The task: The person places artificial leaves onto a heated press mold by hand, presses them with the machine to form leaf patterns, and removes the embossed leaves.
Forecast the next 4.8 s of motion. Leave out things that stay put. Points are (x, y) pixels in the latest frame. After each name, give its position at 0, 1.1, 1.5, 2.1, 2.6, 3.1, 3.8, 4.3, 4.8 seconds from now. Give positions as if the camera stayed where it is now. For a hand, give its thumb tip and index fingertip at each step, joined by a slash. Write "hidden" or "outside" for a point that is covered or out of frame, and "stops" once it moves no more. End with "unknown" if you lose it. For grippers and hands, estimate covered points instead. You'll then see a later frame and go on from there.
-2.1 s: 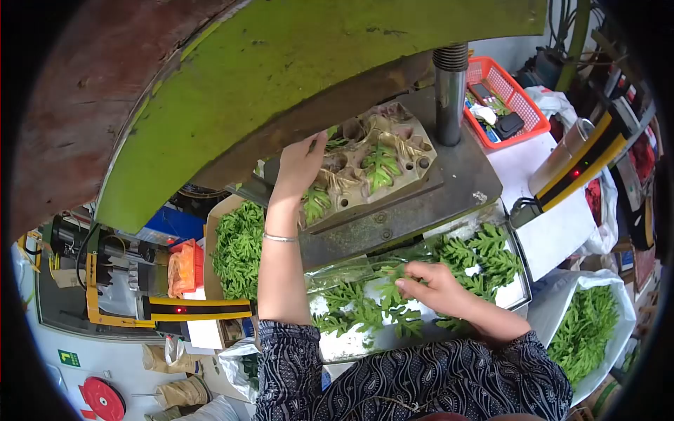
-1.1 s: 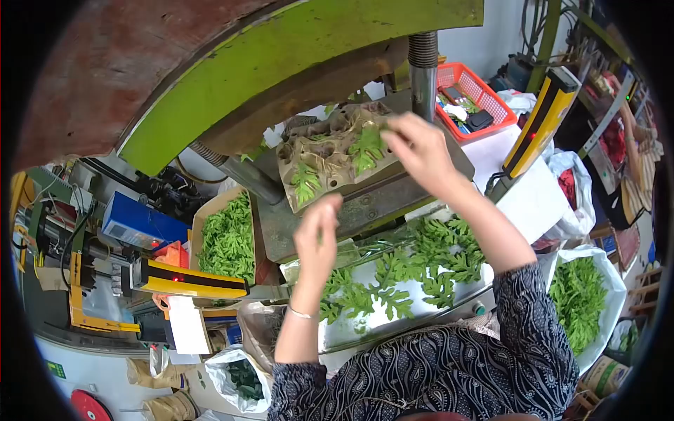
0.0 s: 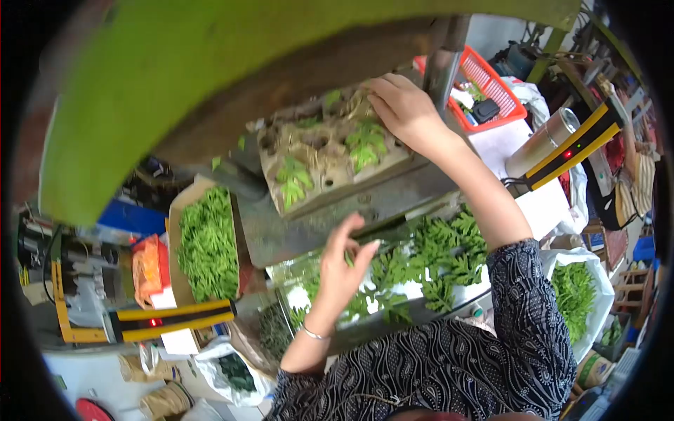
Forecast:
green artificial leaf: hidden (323, 265) (321, 246) (287, 222) (269, 138) (276, 137) stops
green artificial leaf: hidden hidden hidden (313, 284) (306, 259) (321, 252) (350, 299) (358, 172) (316, 156)
green artificial leaf: hidden hidden hidden hidden hidden hidden hidden (339, 274) (327, 260)
left hand: (373, 246)/(361, 219) (317, 268)/(322, 261) (319, 248)/(321, 243) (308, 292)/(315, 285) (294, 263)/(291, 254) (302, 252)/(300, 243) (324, 303)/(326, 297) (326, 268)/(326, 259) (314, 257)/(314, 247)
right hand: (373, 108)/(374, 104) (350, 110)/(357, 114) (349, 99)/(356, 99) (309, 230)/(319, 223) (274, 130)/(279, 130) (339, 107)/(344, 104) (341, 290)/(342, 284) (347, 163)/(345, 160) (317, 166)/(313, 156)

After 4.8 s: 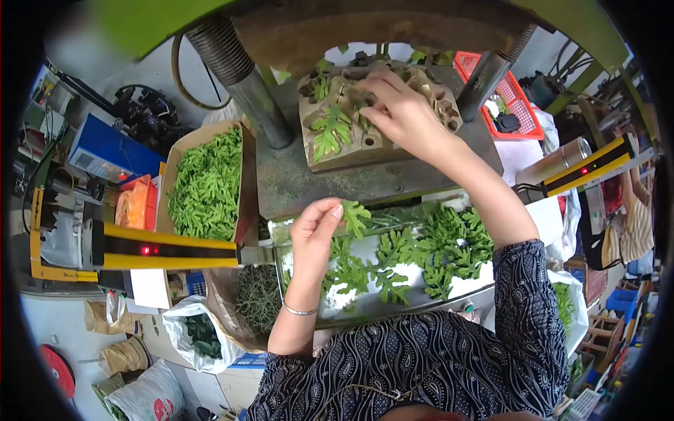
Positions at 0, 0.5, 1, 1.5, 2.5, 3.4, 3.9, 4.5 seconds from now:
green artificial leaf: (355, 218) (387, 285) (474, 162) (444, 111) hidden (460, 122) hidden hidden
sprig of embossed green leaves: hidden hidden hidden hidden (382, 92) (405, 236) (412, 269) (412, 269)
left hand: (339, 213)/(341, 203) (365, 260)/(367, 249) (351, 234)/(357, 233) (355, 200)/(359, 202) (385, 140)/(389, 141) (379, 306)/(382, 293) (344, 339)/(336, 341) (345, 338)/(337, 340)
right hand: (368, 120)/(366, 110) (390, 255)/(388, 253) (474, 145)/(470, 142) (446, 97)/(440, 90) (445, 106)/(432, 98) (449, 258)/(448, 256) (457, 297)/(459, 295) (456, 294)/(457, 291)

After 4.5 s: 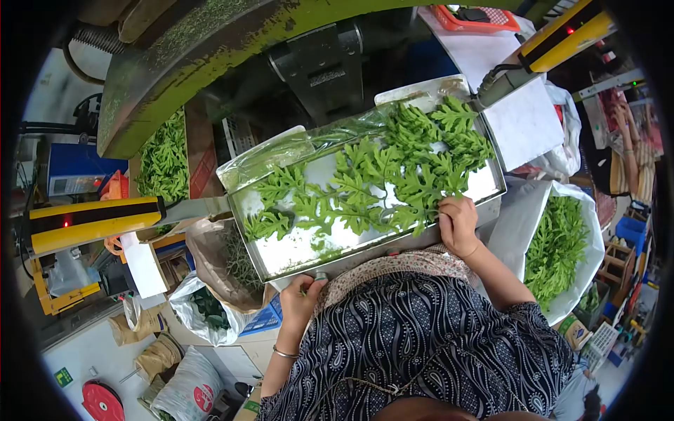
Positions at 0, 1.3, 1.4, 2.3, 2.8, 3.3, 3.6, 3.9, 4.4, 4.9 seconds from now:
sprig of embossed green leaves: (379, 189) (413, 279) (416, 271) (432, 276) (417, 347) hidden hidden hidden hidden hidden
green artificial leaf: hidden hidden hidden hidden (356, 165) (356, 165) (356, 165) (354, 168) (349, 174) (328, 58)
left hand: (322, 281)/(315, 284) (348, 272)/(355, 264) (325, 269)/(328, 262) (375, 282)/(391, 267) (373, 349)/(372, 354) (229, 264)/(226, 260) (267, 228)/(257, 225) (288, 244)/(287, 237) (306, 200)/(310, 193) (312, 196)/(315, 184)
right hand: (441, 212)/(441, 208) (368, 299)/(341, 277) (380, 281)/(363, 265) (395, 279)/(399, 292) (413, 343)/(427, 340) (588, 221)/(589, 224) (520, 181)/(522, 166) (341, 244)/(318, 222) (365, 191)/(350, 183) (342, 48)/(330, 40)

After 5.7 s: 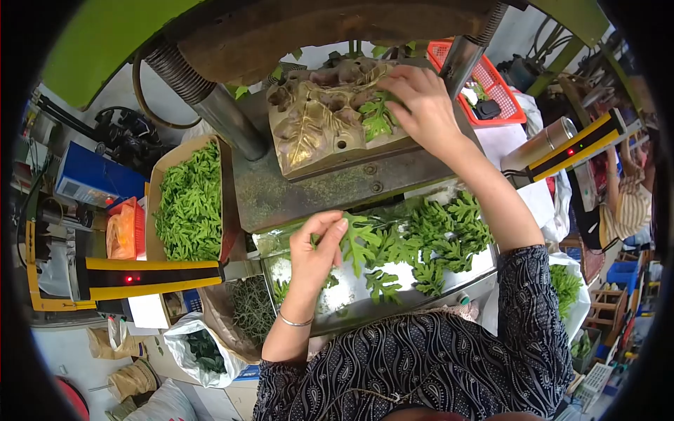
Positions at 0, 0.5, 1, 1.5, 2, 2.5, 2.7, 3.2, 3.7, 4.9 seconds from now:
green artificial leaf: (360, 242) (358, 266) (306, 176) (301, 136) (293, 142) (298, 137) stops
green artificial leaf: hidden hidden (345, 261) (332, 236) (326, 232) (309, 234) (327, 237) (342, 258) (354, 233) (299, 74)
green artificial leaf: hidden hidden hidden hidden hidden hidden hidden hidden (337, 313) (317, 225)
left hand: (344, 224)/(343, 218) (343, 259)/(344, 256) (323, 263)/(324, 258) (305, 233)/(307, 228) (303, 229)/(305, 220) (295, 229)/(300, 220) (310, 236)/(314, 226) (332, 281)/(333, 281) (347, 294)/(349, 290) (307, 223)/(305, 220)
right hand: (394, 94)/(389, 79) (366, 257)/(361, 252) (333, 180)/(320, 174) (308, 117)/(307, 111) (298, 120)/(299, 119) (303, 133)/(305, 124) (321, 230)/(322, 226) (350, 244)/(337, 240) (372, 254)/(352, 241) (329, 78)/(312, 69)

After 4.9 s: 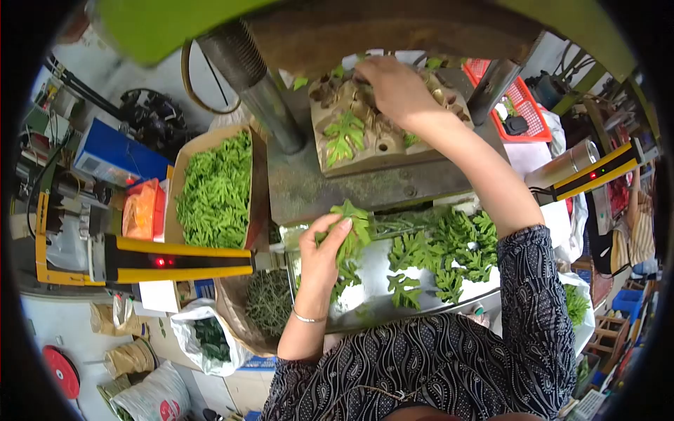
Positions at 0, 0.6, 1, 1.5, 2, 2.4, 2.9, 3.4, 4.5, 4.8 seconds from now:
green artificial leaf: (342, 74) hidden hidden hidden (365, 89) (365, 89) (365, 89) (365, 89) hidden hidden
green artificial leaf: (353, 224) (420, 240) (420, 285) (458, 193) (436, 66) hidden hidden hidden hidden hidden
green artificial leaf: hidden hidden hidden hidden hidden hidden hidden hidden (396, 269) (413, 93)
left hand: (343, 221)/(341, 218) (365, 277)/(364, 277) (412, 291)/(411, 288) (397, 268)/(391, 250) (395, 260)/(397, 248) (400, 242)/(404, 233) (407, 232)/(412, 225) (409, 228)/(414, 221) (391, 269)/(395, 261) (361, 227)/(362, 217)
right hand: (375, 81)/(359, 70) (423, 241)/(416, 231) (420, 264)/(419, 267) (475, 189)/(471, 183) (453, 71)/(449, 66) (444, 83)/(435, 80) (446, 80)/(434, 73) (448, 78)/(437, 73) (411, 260)/(411, 252) (445, 91)/(446, 97)

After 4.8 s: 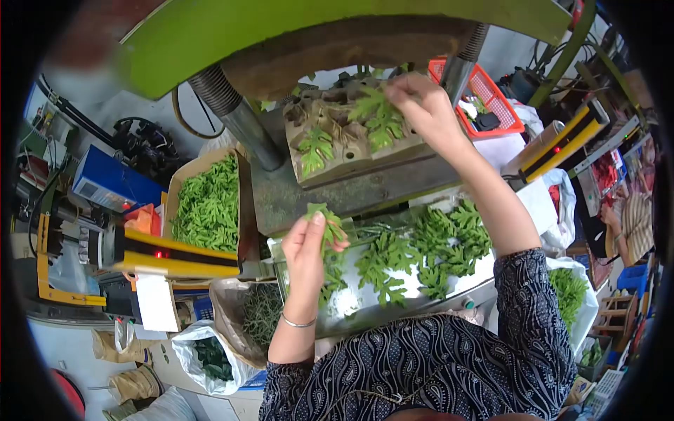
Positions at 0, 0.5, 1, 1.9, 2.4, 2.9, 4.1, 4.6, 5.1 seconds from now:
green artificial leaf: (327, 224) (331, 217) (308, 186) (303, 114) (303, 114) (303, 114) (303, 114) (303, 114) hidden
green artificial leaf: hidden hidden (294, 237) (322, 239) (369, 135) (340, 130) (350, 130) (350, 130) hidden
green artificial leaf: hidden hidden hidden hidden (339, 240) (326, 226) (417, 116) (414, 119) (429, 119)
left hand: (331, 225)/(332, 217) (332, 218)/(329, 209) (299, 243)/(298, 234) (323, 236)/(321, 226) (332, 240)/(336, 231) (321, 225)/(320, 218) (352, 262)/(349, 253) (355, 198)/(354, 183) (383, 73)/(388, 75)
right hand: (393, 96)/(396, 101) (371, 94)/(377, 91) (331, 181)/(340, 180) (327, 221)/(322, 211) (367, 130)/(366, 129) (345, 122)/(339, 108) (429, 106)/(424, 107) (418, 111)/(415, 106) (449, 134)/(442, 124)

